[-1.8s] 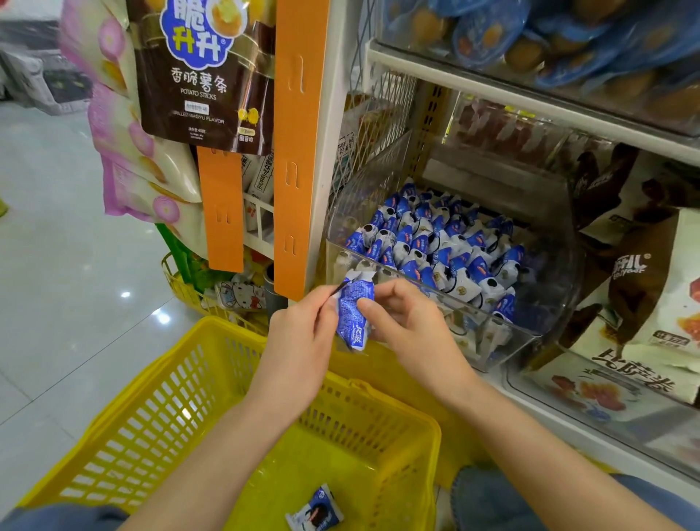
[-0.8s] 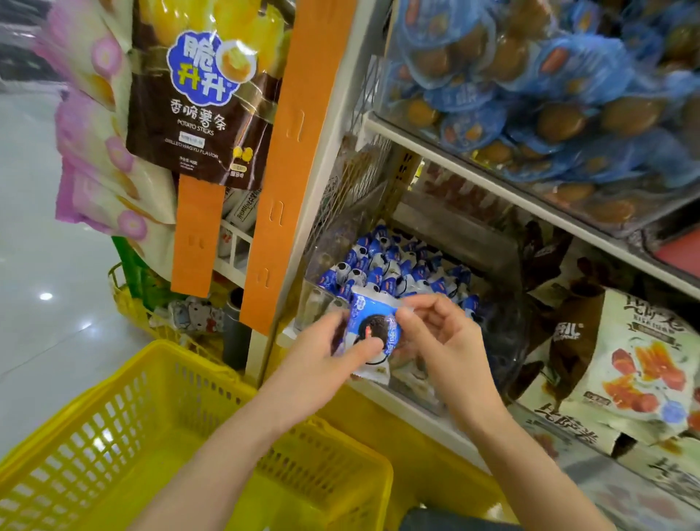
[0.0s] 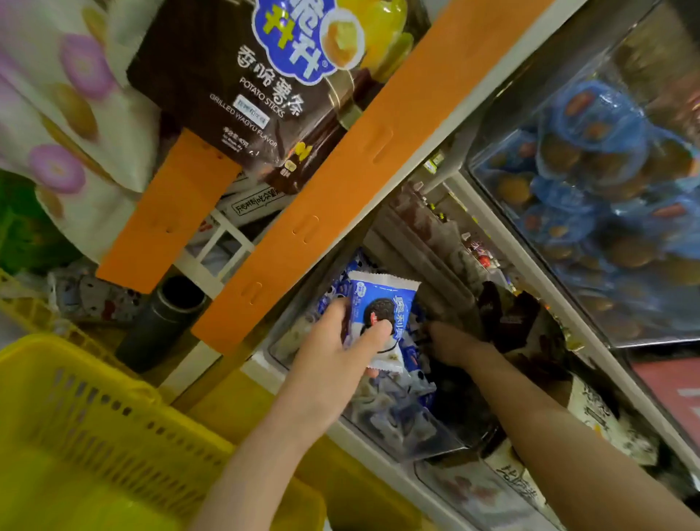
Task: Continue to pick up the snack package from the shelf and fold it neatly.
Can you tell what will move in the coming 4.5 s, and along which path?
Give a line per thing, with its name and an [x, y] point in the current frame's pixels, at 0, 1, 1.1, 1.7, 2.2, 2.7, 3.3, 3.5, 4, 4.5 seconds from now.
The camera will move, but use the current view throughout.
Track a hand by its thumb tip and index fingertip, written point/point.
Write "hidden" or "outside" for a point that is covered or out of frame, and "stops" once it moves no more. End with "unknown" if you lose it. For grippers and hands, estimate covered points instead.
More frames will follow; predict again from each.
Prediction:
blue and white cookie packet: [380, 320] [380, 340] [376, 346] [366, 325] [362, 295] [385, 332] [454, 325] [435, 348] hidden hidden
blue and white cookie packet: hidden [440, 326] [440, 320] [386, 353] [383, 321] [380, 350] [373, 345] stops
left hand: [388, 320]/[386, 304] [391, 336]/[389, 322] [386, 340]/[385, 331] [419, 372]/[384, 325] [401, 328]/[380, 296] [402, 349]/[397, 315] [392, 340]/[391, 325] [390, 333]/[388, 316] [391, 330]/[387, 311] [388, 333]/[386, 317]
right hand: [422, 343]/[420, 328] [460, 309]/[456, 312] [467, 306]/[469, 311] [436, 314]/[436, 301] [413, 322]/[411, 318] [424, 301]/[400, 308] [457, 307]/[460, 316] [435, 332]/[440, 336] [435, 327]/[435, 325] [417, 334]/[422, 328]

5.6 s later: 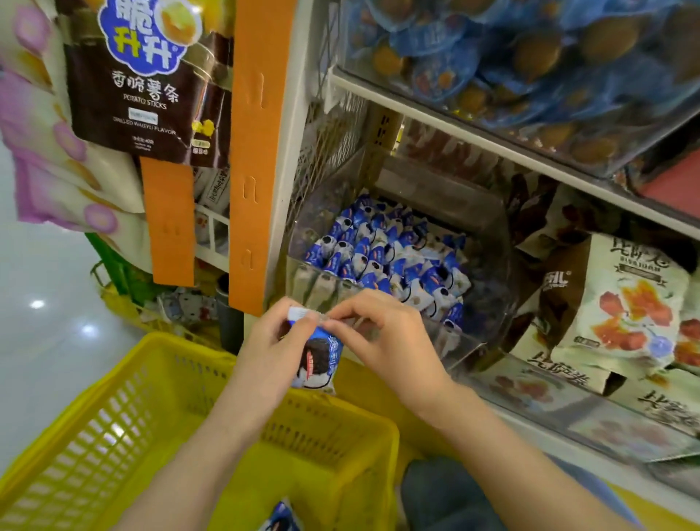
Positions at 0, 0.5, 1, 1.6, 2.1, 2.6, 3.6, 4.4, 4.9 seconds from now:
blue and white cookie packet: [314, 353] [334, 316] [327, 356] [316, 362] [317, 370] [331, 346] [314, 346] [322, 308] [340, 261]
left hand: [316, 310]/[320, 333] [331, 326]/[312, 302] [331, 347]/[327, 332] [316, 331]/[320, 342] [317, 329]/[318, 332] [350, 359]/[337, 323] [317, 330]/[319, 326] [332, 315]/[328, 288] [347, 258]/[344, 252]
right hand: [321, 323]/[324, 321] [364, 301]/[364, 305] [316, 365]/[319, 326] [317, 340]/[322, 338] [323, 341]/[325, 340] [339, 316]/[333, 321] [331, 330]/[310, 319] [344, 318]/[333, 307] [447, 227]/[441, 223]

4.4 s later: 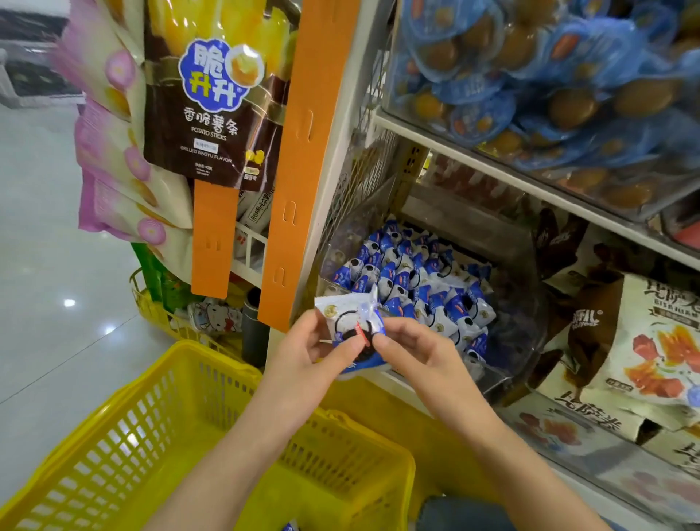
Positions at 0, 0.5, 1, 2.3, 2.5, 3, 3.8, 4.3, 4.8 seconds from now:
blue and white cookie packet: [352, 330] [372, 286] [366, 274] [369, 279] [372, 279] [377, 297] [483, 271] [479, 290] [479, 286]
left hand: [361, 337]/[359, 311] [378, 284]/[375, 278] [371, 272]/[368, 268] [376, 277]/[369, 261] [379, 278]/[374, 264] [406, 310]/[382, 263] [398, 295]/[401, 284] [388, 294]/[393, 305] [389, 293]/[395, 310]
right hand: [372, 341]/[363, 329] [474, 258]/[468, 254] [467, 278]/[468, 284] [456, 288]/[466, 285] [457, 279]/[452, 283] [381, 296]/[365, 269] [478, 260]/[484, 257] [464, 274]/[463, 284] [463, 279]/[477, 273]

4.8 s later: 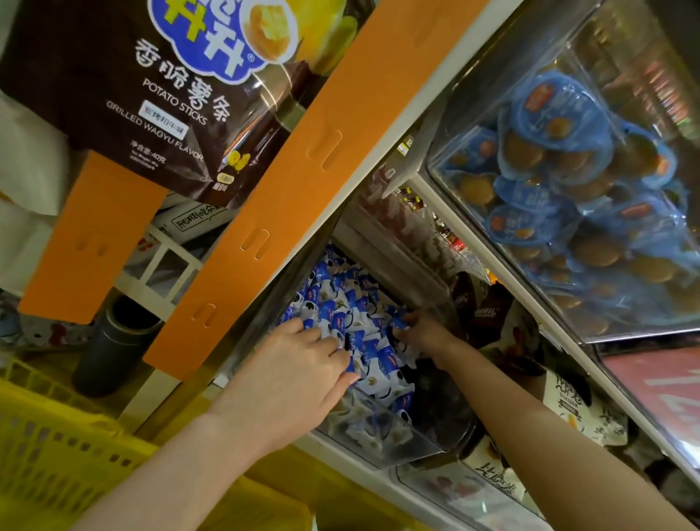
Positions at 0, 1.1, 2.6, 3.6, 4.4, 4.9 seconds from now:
blue and white cookie packet: hidden hidden hidden [379, 284] [286, 526] [281, 434]
left hand: [371, 372]/[353, 376] [357, 390]/[342, 391] [341, 375]/[322, 392] [338, 361]/[355, 330] [296, 461]/[287, 457] [253, 449]/[226, 403]
right hand: [392, 326]/[401, 319] [394, 331]/[390, 328] [374, 280]/[372, 270] [399, 263]/[392, 260] [318, 393]/[289, 422] [276, 444]/[278, 424]

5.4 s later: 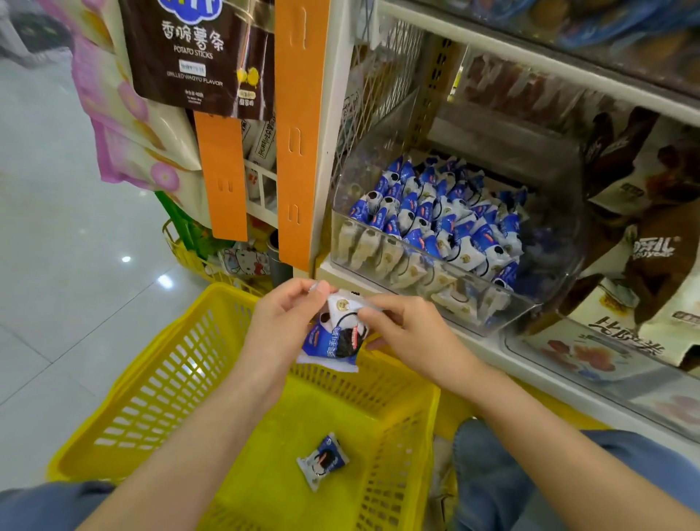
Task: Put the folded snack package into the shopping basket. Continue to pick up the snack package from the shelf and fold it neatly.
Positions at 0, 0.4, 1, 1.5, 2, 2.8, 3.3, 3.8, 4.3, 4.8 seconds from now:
blue and white cookie packet: [336, 331] [354, 366] [338, 439] [344, 432] stops
blue and white cookie packet: hidden hidden hidden hidden hidden hidden [430, 135] [380, 247] [344, 316] [342, 323]
left hand: [325, 282]/[340, 292] [360, 382]/[353, 368] [335, 447]/[325, 439] [356, 394]/[356, 373] [383, 333]/[386, 312] [378, 230]/[379, 240] [386, 226]/[390, 229] [350, 242]/[354, 235] [327, 265]/[333, 297] [339, 271]/[350, 294]
right hand: [356, 309]/[349, 320] [383, 350]/[372, 354] [435, 398]/[425, 394] [433, 399]/[435, 384] [428, 354]/[419, 336] [416, 154]/[430, 173] [437, 119]/[433, 126] [395, 230]/[397, 233] [345, 290]/[342, 289] [345, 291]/[348, 291]

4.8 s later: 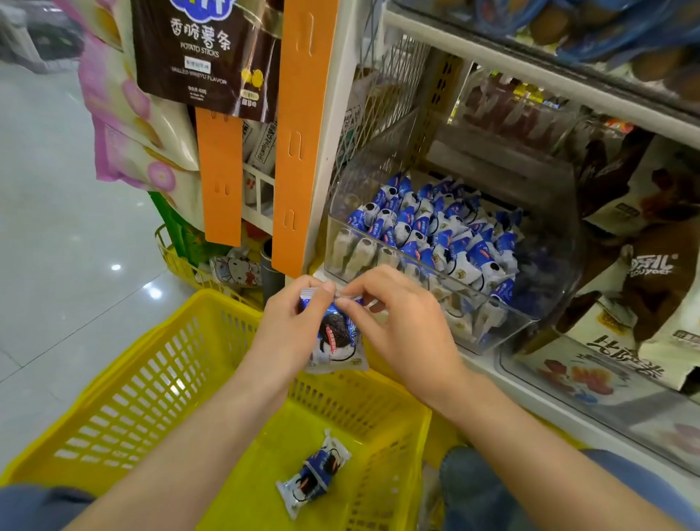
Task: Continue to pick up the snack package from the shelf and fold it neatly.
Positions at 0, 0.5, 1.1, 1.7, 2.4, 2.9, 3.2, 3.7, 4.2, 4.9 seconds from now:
blue and white cookie packet: [332, 331] [330, 280] [344, 340] [327, 299] [343, 318] [340, 328] [341, 323] [345, 313] [338, 305] [439, 169]
left hand: [332, 276]/[342, 300] [314, 265]/[310, 258] [333, 291]/[344, 303] [310, 268]/[343, 287] [351, 306]/[349, 278] [338, 300]/[338, 297] [330, 293]/[332, 304] [327, 311]/[347, 295] [323, 278]/[345, 275] [391, 202]/[393, 175]
right hand: [337, 297]/[340, 297] [353, 300]/[366, 284] [340, 291]/[346, 297] [340, 324]/[341, 323] [358, 296]/[359, 305] [341, 302]/[353, 306] [339, 302]/[343, 286] [341, 302]/[349, 276] [334, 308]/[342, 279] [440, 168]/[435, 180]

